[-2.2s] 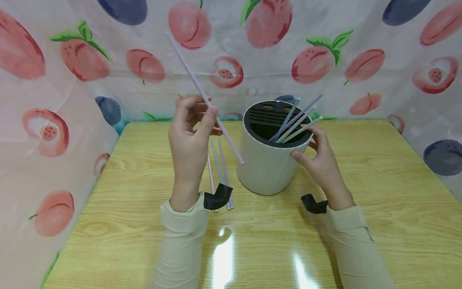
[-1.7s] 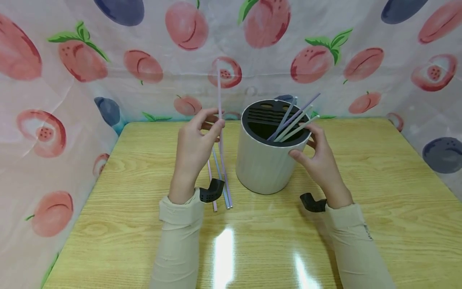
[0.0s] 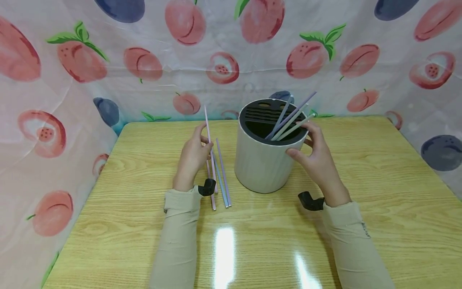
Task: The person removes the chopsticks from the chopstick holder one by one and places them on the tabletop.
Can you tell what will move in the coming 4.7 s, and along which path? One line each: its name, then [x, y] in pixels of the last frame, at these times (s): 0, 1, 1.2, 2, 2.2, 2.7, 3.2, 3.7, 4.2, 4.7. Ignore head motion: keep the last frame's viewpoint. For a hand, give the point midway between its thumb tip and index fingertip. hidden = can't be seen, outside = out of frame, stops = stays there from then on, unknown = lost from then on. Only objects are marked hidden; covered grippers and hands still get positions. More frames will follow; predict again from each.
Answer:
pink chopstick: [211, 149] [212, 162] [213, 162] [212, 165] [210, 166] stops
green chopstick: [290, 131] [290, 131] [290, 131] [290, 131] [290, 131] [290, 131] [290, 131] [290, 131] [286, 126] [262, 115]
left hand: [211, 132] [214, 149] [214, 150] [216, 152] [215, 151] [224, 134] [243, 121] [276, 129] [276, 132] [264, 122]

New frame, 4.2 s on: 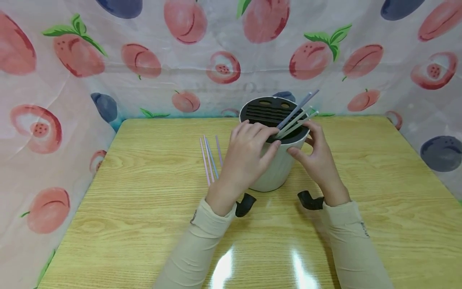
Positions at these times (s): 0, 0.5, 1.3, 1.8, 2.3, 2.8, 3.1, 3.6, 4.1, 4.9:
green chopstick: [289, 130] [265, 120] [165, 102] [209, 122] [214, 145] [218, 164] [219, 171] [215, 174] stops
left hand: [281, 137] [269, 127] [181, 98] [211, 113] [216, 131] [217, 144] [218, 151] [226, 135] [239, 123] [280, 140]

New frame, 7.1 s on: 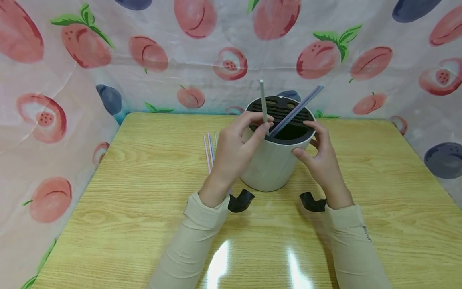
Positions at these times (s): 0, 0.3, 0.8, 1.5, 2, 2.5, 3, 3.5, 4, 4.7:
green chopstick: [265, 115] [252, 107] [186, 86] [223, 119] [219, 141] [220, 157] [221, 164] stops
left hand: [273, 124] [261, 115] [210, 96] [226, 114] [222, 129] [219, 141] [220, 149] [233, 131] [248, 114] [283, 124]

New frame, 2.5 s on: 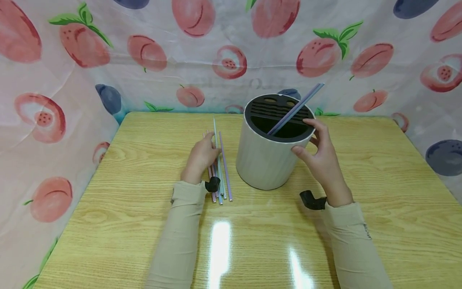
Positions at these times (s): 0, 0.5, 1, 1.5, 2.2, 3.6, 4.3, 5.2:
green chopstick: [219, 157] [220, 164] [221, 166] [221, 166] [221, 166] hidden hidden hidden
purple chopstick: [285, 118] [285, 118] [285, 118] [285, 118] [285, 118] [266, 115] [217, 101] [220, 103]
left hand: [219, 140] [220, 148] [232, 131] [246, 113] [282, 123] [273, 121] [232, 102] [226, 102]

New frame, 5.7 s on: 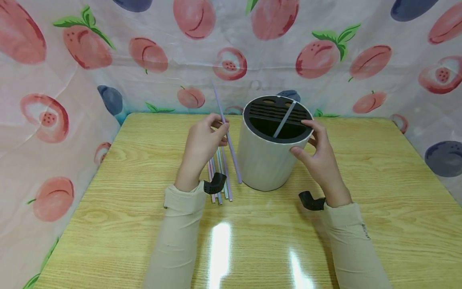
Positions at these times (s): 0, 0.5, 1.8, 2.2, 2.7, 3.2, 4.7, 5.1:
purple chopstick: [227, 132] [221, 148] [221, 167] stops
blue chopstick: [282, 124] [282, 124] [282, 124] [282, 124] [282, 124] [284, 124] [239, 104] [201, 92]
left hand: [230, 125] [225, 138] [233, 130] [247, 120] [264, 123] [282, 133] [253, 111] [223, 99]

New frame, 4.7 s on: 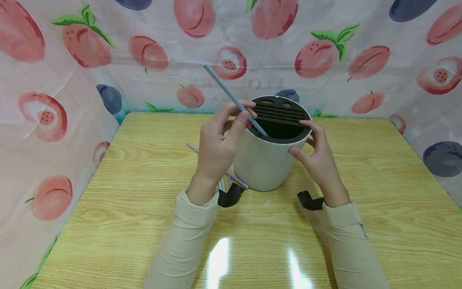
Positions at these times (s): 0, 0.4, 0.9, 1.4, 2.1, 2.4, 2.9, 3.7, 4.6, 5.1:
blue chopstick: [239, 104] [200, 92] [195, 86] [223, 108] [228, 121] [229, 130] [229, 145] [230, 163] [230, 167] [228, 167]
left hand: [252, 112] [223, 99] [214, 97] [230, 112] [233, 121] [234, 127] [233, 136] [232, 143] [229, 148] [228, 147]

